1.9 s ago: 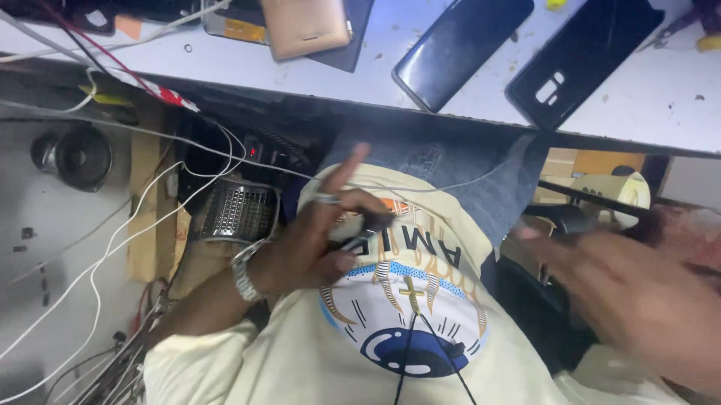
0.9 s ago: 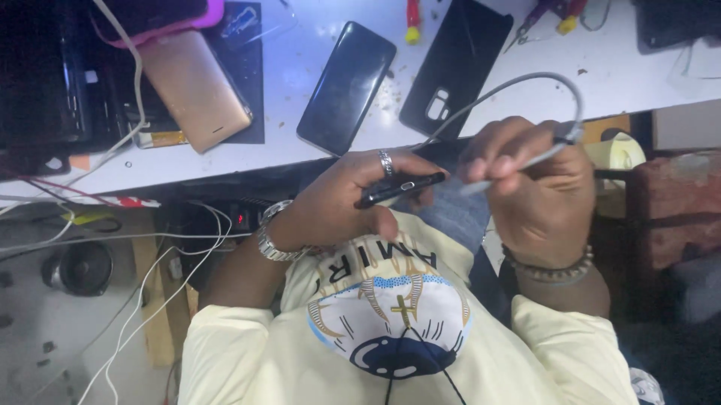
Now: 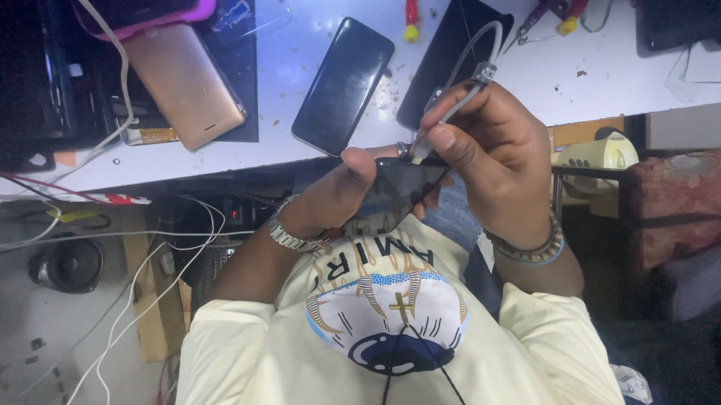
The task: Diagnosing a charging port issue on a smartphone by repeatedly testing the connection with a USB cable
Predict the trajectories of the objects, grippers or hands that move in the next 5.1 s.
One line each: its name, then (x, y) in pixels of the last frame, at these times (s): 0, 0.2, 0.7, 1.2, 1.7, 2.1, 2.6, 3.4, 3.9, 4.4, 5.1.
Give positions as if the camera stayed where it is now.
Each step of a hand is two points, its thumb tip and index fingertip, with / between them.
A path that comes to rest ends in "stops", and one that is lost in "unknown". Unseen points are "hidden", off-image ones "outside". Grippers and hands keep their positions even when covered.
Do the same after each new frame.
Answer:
black smartphone: (394, 195) (394, 197) (389, 197) (389, 204) (392, 187) (394, 174) (397, 152) (538, 155) (381, 144) (345, 109) (344, 106)
grey USB cable: (487, 28) (479, 32) (455, 29) (446, 37) (423, 60) (401, 72) (355, 258) (427, 296) (398, 252) (364, 224) (361, 229)
left hand: (351, 153)/(443, 185) (346, 153)/(444, 186) (340, 149)/(443, 188) (346, 153)/(436, 197) (321, 111)/(456, 163) (312, 92)/(442, 152) (296, 90)/(426, 97) (440, 352)/(456, 304) (328, 147)/(392, 114) (273, 97)/(384, 62) (276, 82)/(368, 58)
right hand: (435, 130)/(433, 120) (432, 131)/(431, 122) (420, 134)/(423, 131) (417, 145)/(423, 139) (538, 118)/(453, 97) (497, 139)/(448, 132) (487, 227)/(457, 161) (653, 139)/(516, 111) (447, 114)/(411, 75) (384, 196)/(388, 197) (382, 184)/(375, 207)

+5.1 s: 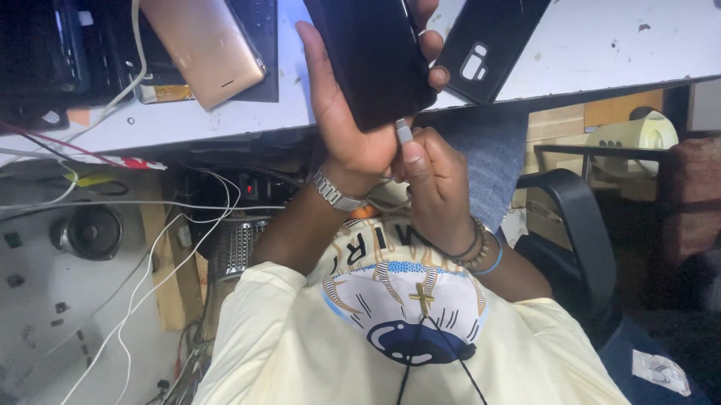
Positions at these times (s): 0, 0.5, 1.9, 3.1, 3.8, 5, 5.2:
black smartphone: (372, 56) (369, 57) (335, 25) (341, 31) (344, 29) (353, 26) (352, 26)
grey USB cable: (389, 191) (389, 193) (222, 186) stops
left hand: (297, 28)/outside (299, 31)/(413, 12) (270, 18)/outside (284, 25)/outside (291, 29)/outside (301, 24)/outside (300, 23)/outside
right hand: (412, 144)/(401, 173) (410, 143)/(399, 171) outside (408, 96)/(427, 106) (412, 70)/(445, 70) (417, 71)/(450, 70) (420, 71)/(453, 71)

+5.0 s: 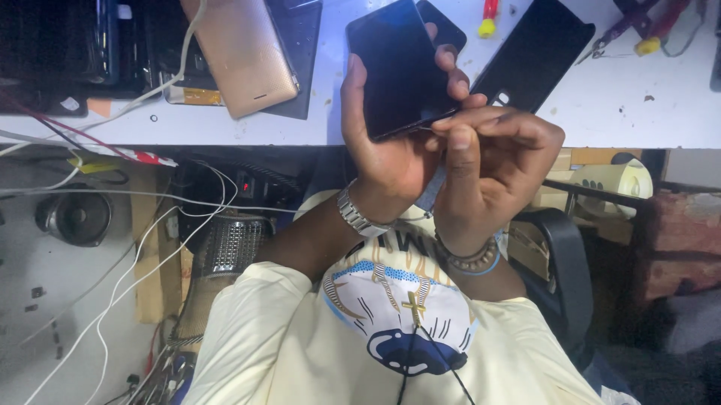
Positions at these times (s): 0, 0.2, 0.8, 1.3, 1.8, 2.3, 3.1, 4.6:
thin metal needle: (429, 129) (426, 133) (431, 132) (437, 135) (435, 136) (438, 134) (433, 134) (437, 144)
right hand: (465, 129)/(494, 133) (469, 130)/(497, 133) (468, 141)/(496, 150) (479, 141)/(504, 148) (469, 136)/(494, 138) (479, 137)/(506, 143) (476, 135)/(500, 138) (460, 156)/(478, 168)

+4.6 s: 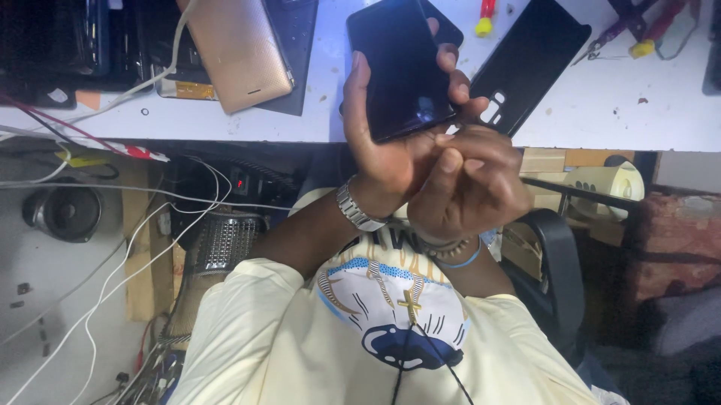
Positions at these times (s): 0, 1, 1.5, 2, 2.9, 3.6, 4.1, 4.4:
right hand: (457, 156)/(475, 168) (468, 140)/(490, 143) (464, 137)/(487, 141) (461, 138)/(482, 146) (464, 143)/(484, 149) (469, 152)/(489, 160) (466, 141)/(488, 146) (463, 139)/(485, 143)

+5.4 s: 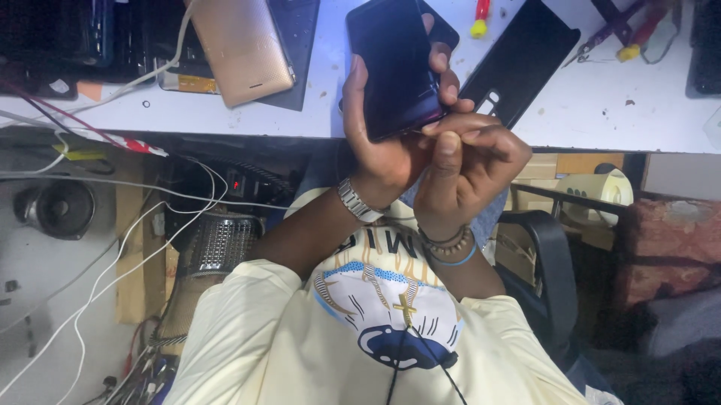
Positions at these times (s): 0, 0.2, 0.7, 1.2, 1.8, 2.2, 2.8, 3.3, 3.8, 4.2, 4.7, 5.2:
right hand: (457, 137)/(476, 140) (459, 138)/(479, 141) (453, 136)/(473, 139) (469, 155)/(486, 163) (466, 141)/(484, 148) (469, 144)/(487, 149) (468, 147)/(485, 155) (462, 151)/(478, 160) (469, 145)/(485, 155) (469, 132)/(488, 137) (463, 142)/(479, 148) (466, 144)/(481, 154)

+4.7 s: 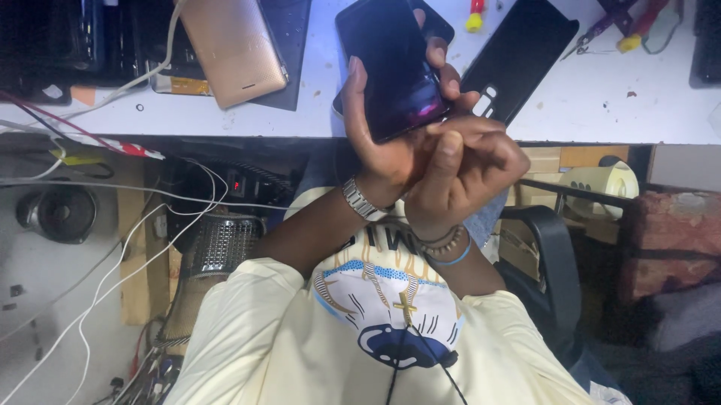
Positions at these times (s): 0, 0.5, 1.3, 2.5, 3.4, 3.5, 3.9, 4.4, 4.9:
thin metal needle: (422, 132) (426, 136) (428, 137) (472, 134) (452, 160) (448, 155) (443, 154) (441, 143) (435, 138)
left hand: (355, 61)/(417, 31) (354, 62)/(419, 25) (356, 59)/(420, 25) (359, 62)/(429, 28) (338, 55)/(441, 51) (337, 56)/(437, 51) (343, 63)/(437, 51) (343, 64)/(444, 62) (345, 66)/(430, 49)
right hand: (457, 141)/(474, 147) (460, 143)/(476, 153) (464, 145)/(480, 153) (514, 133)/(531, 134) (483, 177)/(502, 186) (478, 173)/(498, 182) (477, 169)/(494, 179) (482, 147)/(499, 149) (478, 161)/(491, 168)

